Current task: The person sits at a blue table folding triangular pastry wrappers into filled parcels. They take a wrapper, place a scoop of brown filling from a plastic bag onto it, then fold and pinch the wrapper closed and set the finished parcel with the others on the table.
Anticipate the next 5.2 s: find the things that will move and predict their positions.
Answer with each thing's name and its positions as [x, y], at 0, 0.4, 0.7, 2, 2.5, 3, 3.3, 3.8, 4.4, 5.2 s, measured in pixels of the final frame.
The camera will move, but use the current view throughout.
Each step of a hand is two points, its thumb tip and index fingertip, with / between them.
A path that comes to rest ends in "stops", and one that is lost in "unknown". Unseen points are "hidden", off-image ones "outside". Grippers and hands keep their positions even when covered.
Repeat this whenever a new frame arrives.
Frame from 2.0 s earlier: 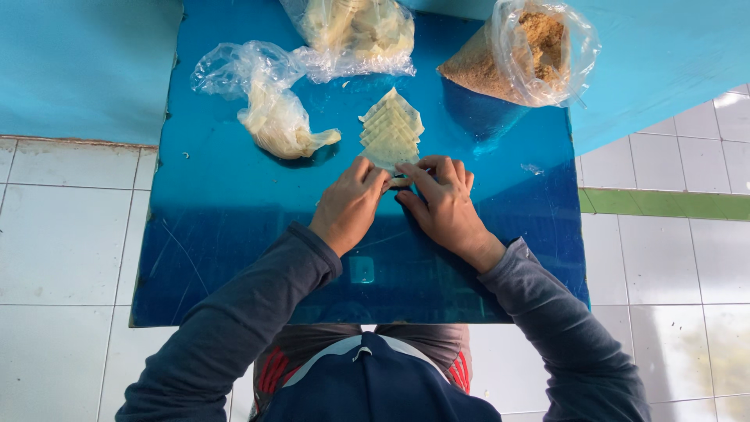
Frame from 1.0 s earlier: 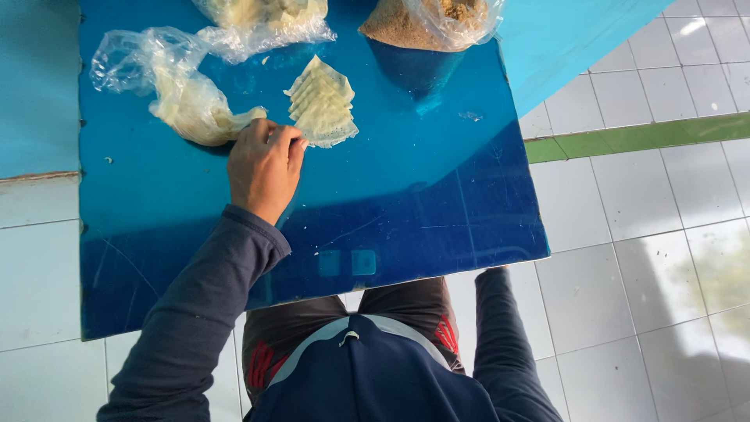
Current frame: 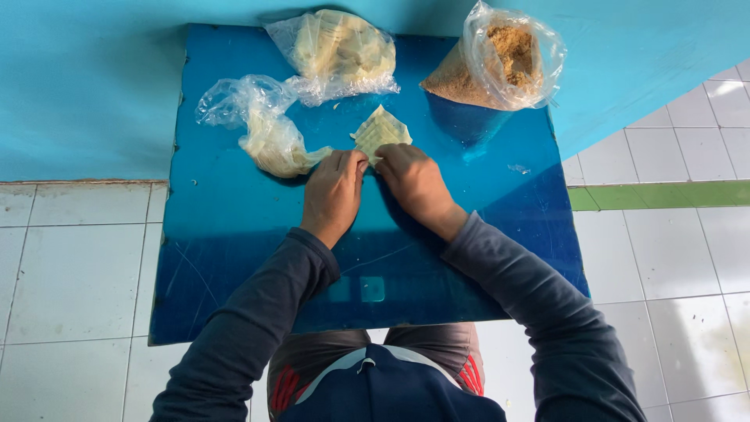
triangular pastry wrapper: [377, 155] [402, 143] [393, 156] [390, 178] [387, 208] stops
clear plastic spoon: hidden hidden hidden hidden [530, 90] [533, 80] [548, 73] [539, 85] [452, 158] [401, 209]
left hand: [366, 167]/[362, 162] [370, 177]/[368, 160] [370, 172]/[368, 146] [364, 183]/[362, 169] [368, 208]/[361, 188] [367, 212]/[361, 196] stops
right hand: [376, 162]/[376, 147] [416, 127]/[409, 128] [394, 155]/[391, 151] [404, 198]/[396, 184] [460, 158]/[463, 149] [542, 93]/[547, 78] [565, 88]/[564, 81] [557, 91]/[557, 88] [492, 164]/[483, 160] [428, 212]/[421, 203]

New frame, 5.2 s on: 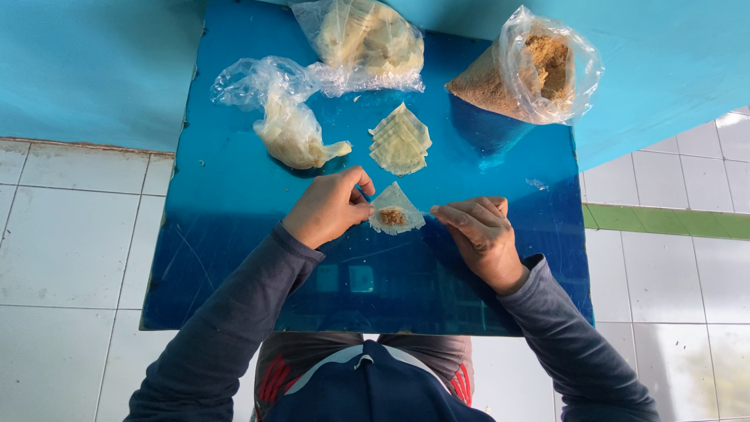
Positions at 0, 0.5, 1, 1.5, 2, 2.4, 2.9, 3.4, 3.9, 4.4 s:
clear plastic spoon: [415, 215] [532, 130] [570, 103] stops
left hand: [373, 210]/[367, 194] [371, 198]/[367, 193] [368, 199]/[368, 186] [375, 213]/[377, 196] [385, 222]/[385, 209] [384, 232]/[388, 220] stops
right hand: [441, 220]/[436, 210] [573, 158]/[565, 153] [561, 130]/[579, 105] [419, 224]/[419, 213] [409, 218]/[405, 204] [404, 221]/[406, 204] [410, 218]/[408, 207] [410, 216]/[406, 205] [421, 216]/[410, 205] [420, 222]/[416, 210]

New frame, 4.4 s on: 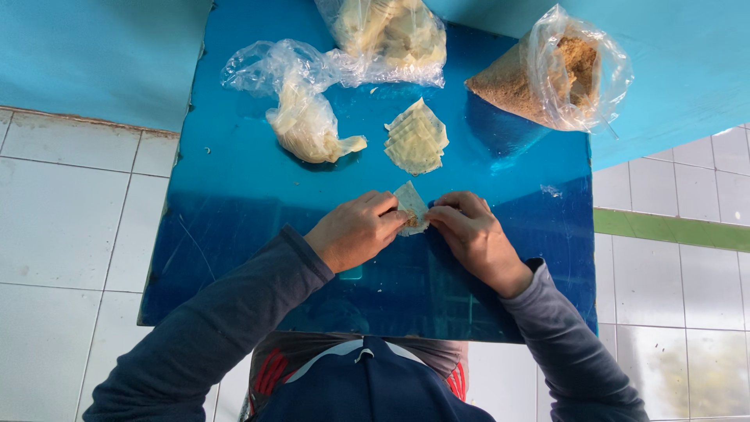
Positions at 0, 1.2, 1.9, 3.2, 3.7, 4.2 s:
triangular pastry wrapper: [410, 211] [406, 206] [406, 201] [404, 196] stops
left hand: [398, 233]/[403, 217] [396, 227]/[393, 215] [398, 211]/[394, 204] [398, 204]/[388, 198] [399, 197]/[389, 194] [399, 194]/[390, 188]
right hand: [432, 224]/[430, 211] [409, 242]/[407, 216] [413, 213]/[412, 205] [406, 212]/[411, 205] [408, 205]/[412, 197] [417, 205]/[413, 189]

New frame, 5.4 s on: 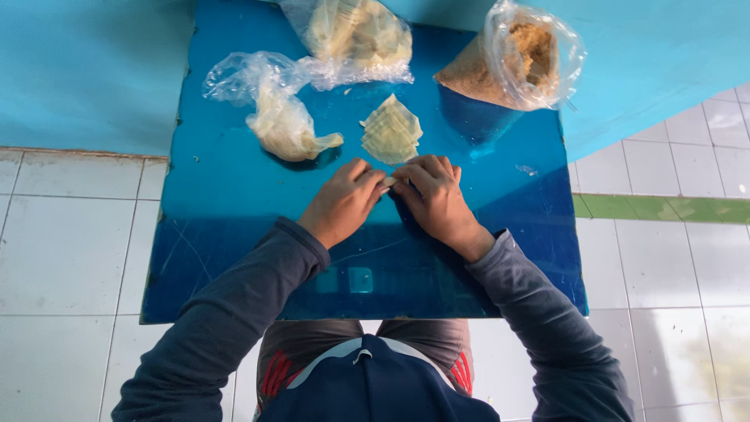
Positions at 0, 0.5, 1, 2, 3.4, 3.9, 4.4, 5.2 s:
triangular pastry wrapper: [390, 181] [596, 302] hidden hidden hidden hidden hidden hidden
triangular pastry wrapper: hidden hidden hidden [385, 136] [396, 200] [395, 201] [383, 204] [382, 204]
clear plastic spoon: [554, 89] [554, 89] [554, 89] [554, 89] [554, 89] [555, 76] [552, 82] [474, 138]
left hand: [383, 190]/[380, 178] [387, 192]/[387, 173] [370, 181]/[368, 169] [367, 182]/[362, 169] [376, 212]/[359, 202] [376, 203]/[367, 199] [367, 201]/[358, 186] [364, 201]/[355, 189]
right hand: [398, 186]/[399, 172] [597, 291]/[602, 290] [571, 267]/[571, 259] [389, 153]/[391, 148] [526, 120]/[527, 116] [566, 85]/[569, 80] [568, 77]/[567, 77] [506, 149]/[496, 147]

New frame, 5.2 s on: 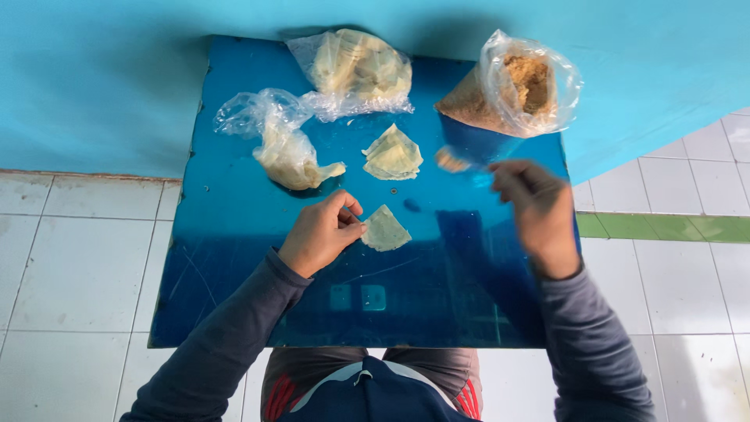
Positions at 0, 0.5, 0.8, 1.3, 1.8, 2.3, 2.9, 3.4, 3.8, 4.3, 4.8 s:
clear plastic spoon: [471, 166] [400, 227] [398, 232] [402, 225] [552, 113] stops
left hand: [366, 227]/[356, 215] [365, 227]/[357, 216] [364, 228]/[357, 216] [364, 229]/[358, 216] [369, 226]/[361, 216] [371, 235]/[367, 226] [373, 239]/[374, 231] [376, 240]/[379, 230] stops
right hand: [504, 177]/[495, 175] [422, 232]/[418, 222] [423, 240]/[411, 229] [439, 234]/[423, 225] [562, 118]/[569, 103] [413, 244]/[405, 232] [410, 241]/[404, 231] [410, 236]/[405, 228] [408, 241]/[403, 232] [408, 235]/[396, 226] [391, 242]/[390, 231]

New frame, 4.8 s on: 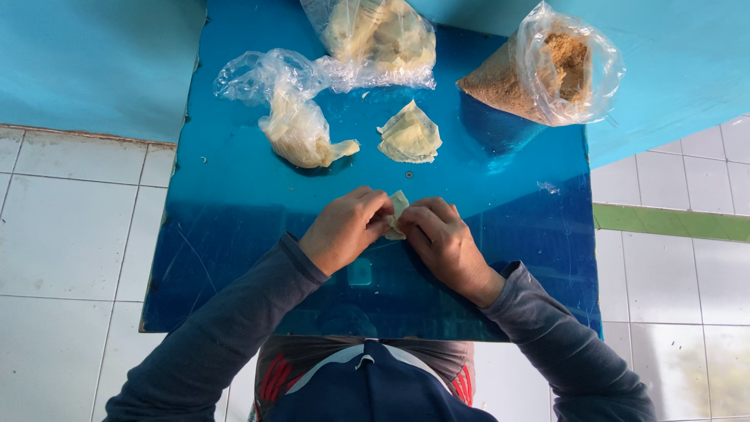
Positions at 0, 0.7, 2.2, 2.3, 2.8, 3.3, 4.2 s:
triangular pastry wrapper: [397, 216] [398, 205] [395, 214] [394, 214] [391, 215] [390, 214] [390, 199]
left hand: [390, 225]/[386, 213] [391, 232]/[393, 218] [388, 239]/[383, 223] [388, 232]/[382, 222] [387, 226]/[377, 216] [386, 218]/[375, 214] [383, 210]/[377, 199]
right hand: [403, 229]/[404, 217] [405, 240]/[401, 221] [397, 234]/[396, 224] [398, 232]/[396, 223] [397, 231]/[400, 221] [399, 225]/[399, 214] [397, 215]/[393, 186]

